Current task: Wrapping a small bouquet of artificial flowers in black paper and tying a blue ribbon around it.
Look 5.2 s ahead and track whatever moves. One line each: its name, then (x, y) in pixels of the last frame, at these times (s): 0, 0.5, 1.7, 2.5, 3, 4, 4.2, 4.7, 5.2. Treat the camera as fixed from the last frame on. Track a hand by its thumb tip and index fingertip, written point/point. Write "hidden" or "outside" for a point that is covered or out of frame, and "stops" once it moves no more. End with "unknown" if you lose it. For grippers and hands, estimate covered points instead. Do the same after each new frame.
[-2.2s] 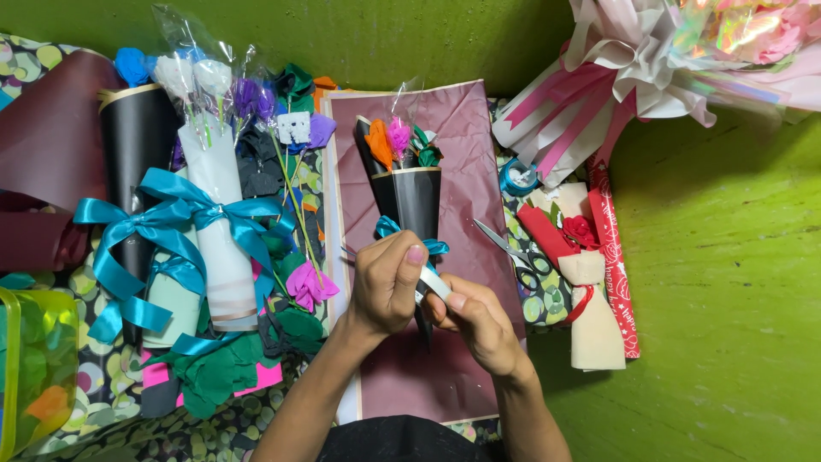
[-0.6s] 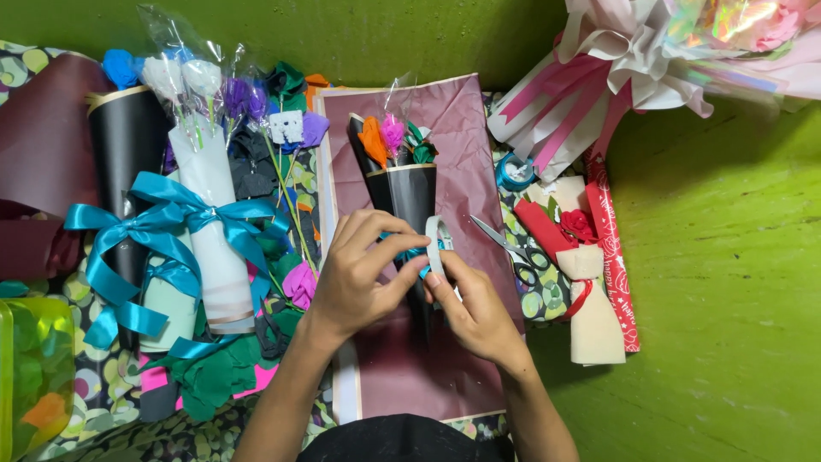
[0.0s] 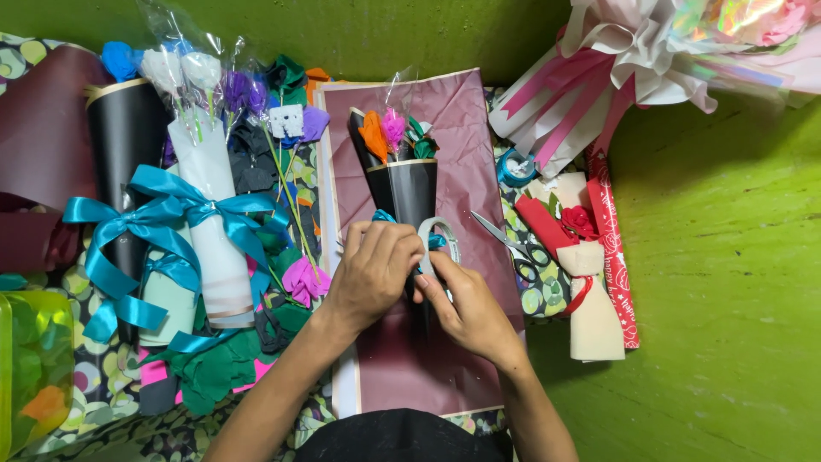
white tape roll: (436, 248) (472, 254) (442, 230) (448, 229) (479, 227) stops
black-handled scissors: (509, 245) (509, 245) (520, 251) (497, 228) (527, 211) stops
left hand: (422, 250)/(419, 244) (399, 204)/(400, 209) (452, 197)/(448, 200) (452, 192)/(452, 197) (442, 201)/(440, 208) (384, 234)/(393, 216) (387, 253)/(390, 232) (390, 254)/(389, 251) (402, 264)/(394, 267)
right hand: (418, 279)/(412, 275) (464, 292)/(472, 288) (556, 278)/(553, 262) (517, 252)/(531, 233) (490, 219)/(470, 250) (458, 221)/(459, 205) (422, 261)/(457, 211) (417, 235)/(449, 193) (409, 213)/(426, 184)

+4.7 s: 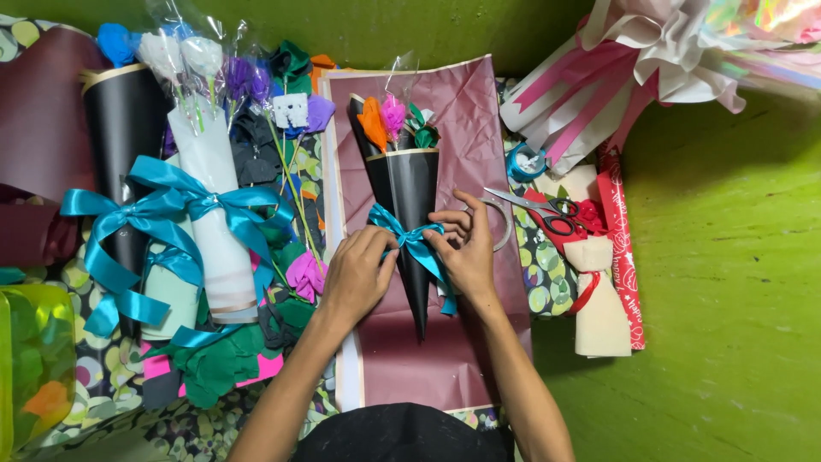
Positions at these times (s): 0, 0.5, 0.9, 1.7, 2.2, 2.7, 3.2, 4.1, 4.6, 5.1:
blue satin ribbon bow: (407, 236) (407, 236) (414, 235) (417, 231) (417, 229) (416, 228) (412, 229) (423, 232) stops
left hand: (396, 252)/(396, 249) (408, 262)/(400, 264) (417, 258)/(409, 262) (413, 234)/(413, 225) (415, 234)/(414, 226) (413, 235)/(413, 225) (412, 238)/(410, 233) (410, 234)/(413, 226) (414, 223)/(415, 221) (416, 269)/(425, 265)
right hand: (424, 233)/(458, 190) (416, 210)/(434, 181) (423, 203)/(445, 183) (430, 201)/(457, 181) (435, 228)/(435, 226) (429, 238)/(435, 226) (416, 240)/(423, 229) (407, 245)/(421, 238) (407, 244)/(415, 231) (442, 244)/(421, 217)

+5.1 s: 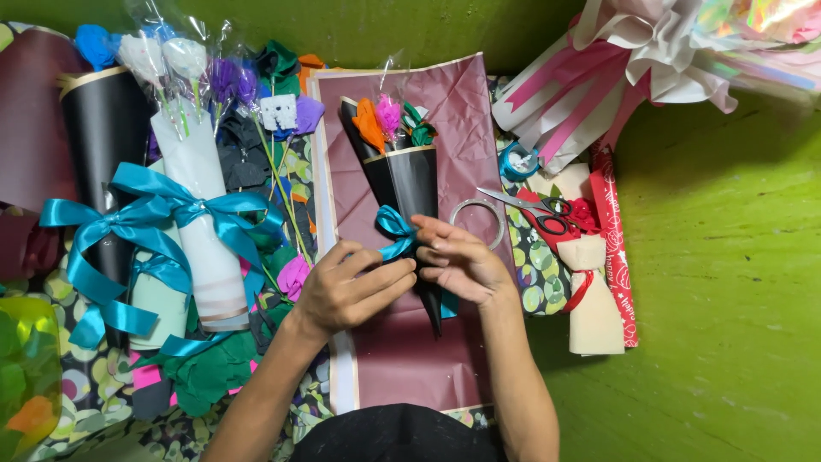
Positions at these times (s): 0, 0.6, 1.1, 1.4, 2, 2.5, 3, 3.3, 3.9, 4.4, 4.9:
blue satin ribbon bow: (407, 234) (407, 234) (407, 234) (407, 234) (407, 234) (407, 234) (429, 240) (423, 239) (417, 239) stops
left hand: (407, 278)/(416, 273) (410, 246)/(411, 242) (409, 233)/(411, 233) (409, 232)/(412, 231) (406, 223)/(409, 223) (462, 231)/(465, 228) (443, 213)/(446, 210) (424, 219)/(420, 219) (412, 218)/(411, 219) (408, 224)/(403, 208) (413, 252)/(406, 237)
right hand: (435, 249)/(413, 221) (407, 270)/(416, 242) (424, 262)/(427, 243) (413, 266)/(430, 239) (436, 258)/(439, 239) (457, 238)/(465, 230) (439, 244)/(446, 238) (419, 254)/(432, 251) (419, 251)/(436, 248) stops

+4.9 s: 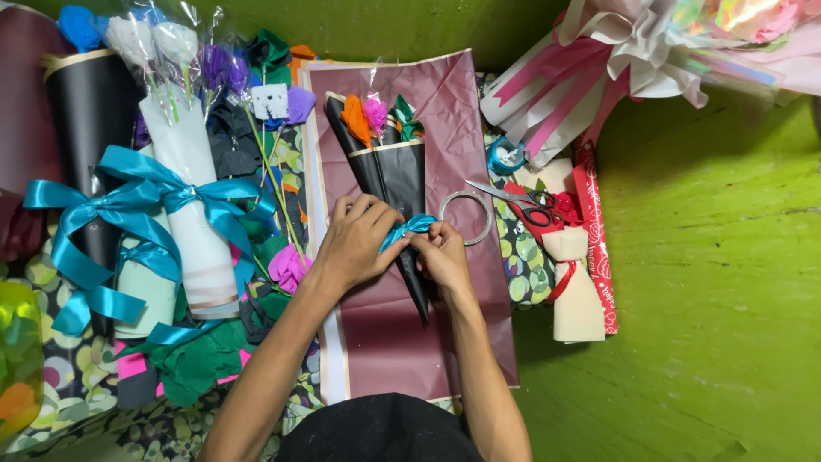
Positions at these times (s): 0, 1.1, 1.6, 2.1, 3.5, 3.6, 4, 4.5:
blue satin ribbon bow: (407, 227) (399, 230) (397, 229) (399, 223) (393, 217) (394, 216) (395, 220) (394, 226)
right hand: (413, 237)/(428, 235) (408, 241)/(424, 238) (408, 243)/(423, 240) (408, 250)/(417, 244) (412, 238)/(405, 236) (411, 238)/(407, 236) (410, 240)/(406, 242) (408, 248)/(405, 250)

